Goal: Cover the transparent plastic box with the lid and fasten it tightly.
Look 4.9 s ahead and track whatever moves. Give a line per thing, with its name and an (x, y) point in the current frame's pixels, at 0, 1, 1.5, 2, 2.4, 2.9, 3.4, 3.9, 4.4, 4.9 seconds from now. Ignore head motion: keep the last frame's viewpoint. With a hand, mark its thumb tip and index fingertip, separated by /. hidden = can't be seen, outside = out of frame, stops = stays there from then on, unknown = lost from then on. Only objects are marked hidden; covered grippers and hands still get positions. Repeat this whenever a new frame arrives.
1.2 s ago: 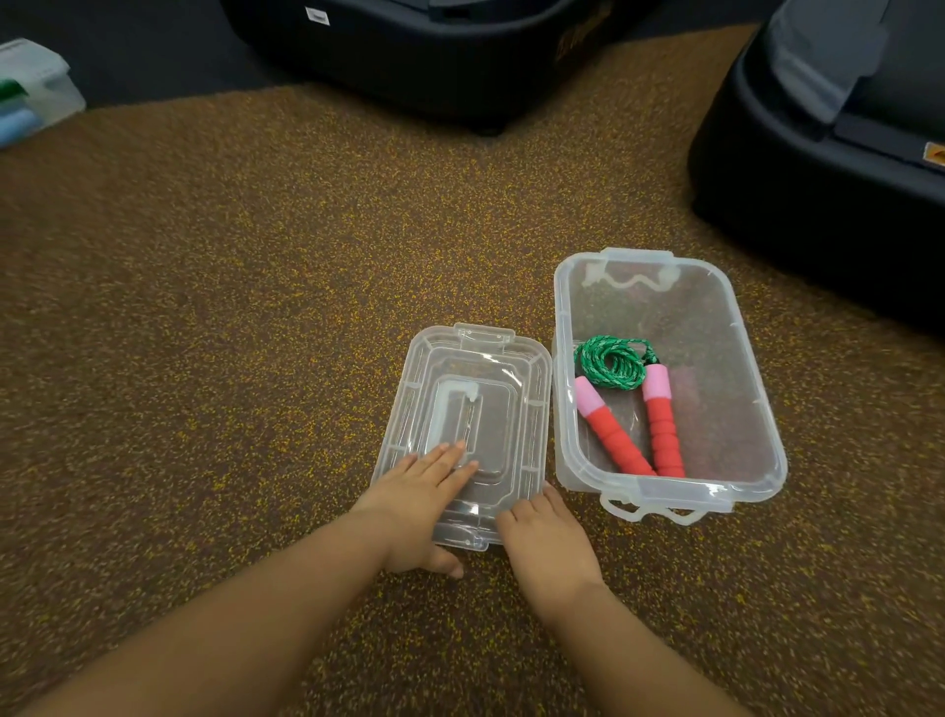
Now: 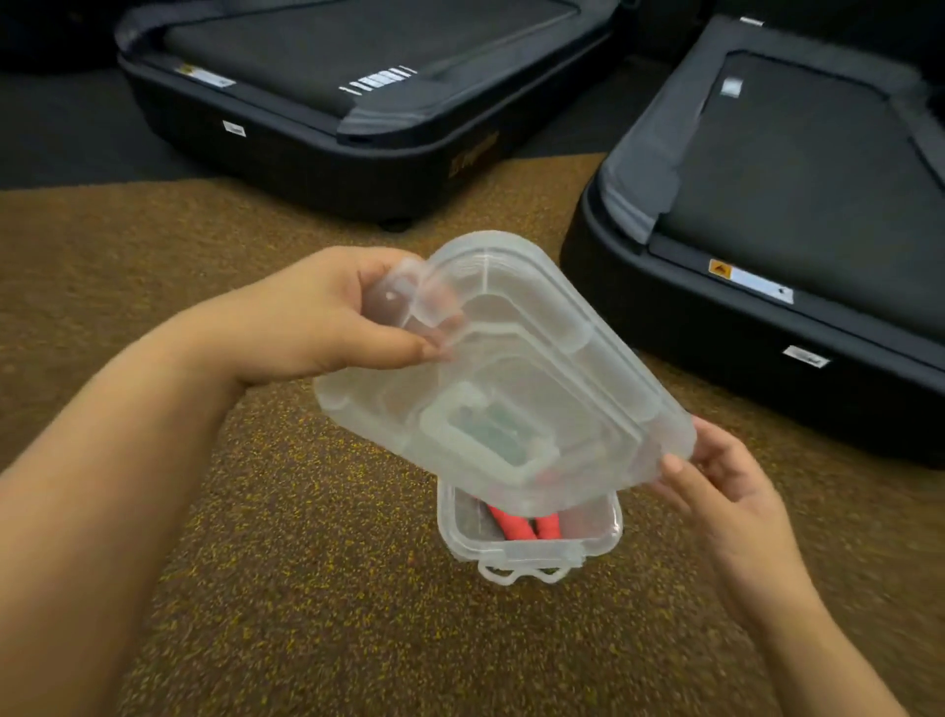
clear plastic lid with handle: (502, 381) (530, 443) (526, 453) (526, 455) (527, 455) (520, 470) (513, 473) (519, 487) stops
transparent plastic box: (529, 525) (529, 525) (529, 525) (529, 525) (529, 525) (540, 432) (521, 425) (527, 438) (538, 444) (552, 447)
left hand: (430, 356)/(455, 320) (543, 323)/(550, 301) (531, 344)/(533, 329) (532, 344)/(538, 330) (532, 343)/(537, 331) (543, 356)/(550, 345) (490, 334)/(479, 354) (522, 343)/(508, 358) (507, 335)/(497, 351) (518, 365)/(521, 358)
right hand: (662, 463)/(665, 421) (616, 510)/(614, 510) (608, 511)/(613, 495) (601, 515)/(605, 501) (603, 517)/(603, 499) (592, 495)/(593, 471) (551, 343)/(544, 370) (561, 355)/(575, 380) (547, 362)/(556, 355) (540, 376)/(551, 364)

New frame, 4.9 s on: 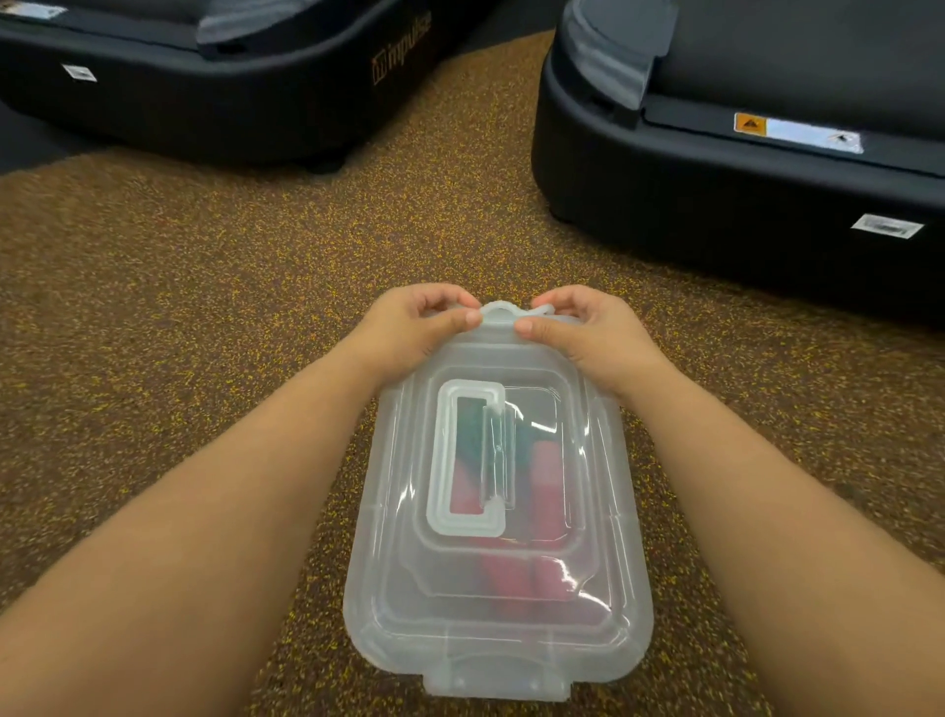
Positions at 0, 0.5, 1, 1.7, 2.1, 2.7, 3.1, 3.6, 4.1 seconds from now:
clear plastic lid with handle: (499, 480) (498, 477) (501, 493) (499, 513) (497, 516) (499, 509) (503, 489) (580, 486) (570, 489)
transparent plastic box: (499, 495) (498, 497) (502, 523) (497, 564) (495, 567) (497, 557) (501, 531) (587, 526) (576, 523)
left hand: (479, 317)/(483, 306) (480, 310)/(479, 294) outside/(487, 551) outside/(501, 559) (473, 701)/(498, 559) (461, 668)/(493, 555) (395, 518)/(415, 464) (464, 461)/(468, 413) (457, 463)/(472, 421)
right hand: (512, 327)/(528, 306) (557, 323)/(562, 291) (584, 559)/(607, 477) (533, 705)/(652, 586) outside/(578, 577) (556, 706)/(571, 597) (630, 591)/(631, 528) (664, 637)/(637, 594) (657, 625)/(639, 571)

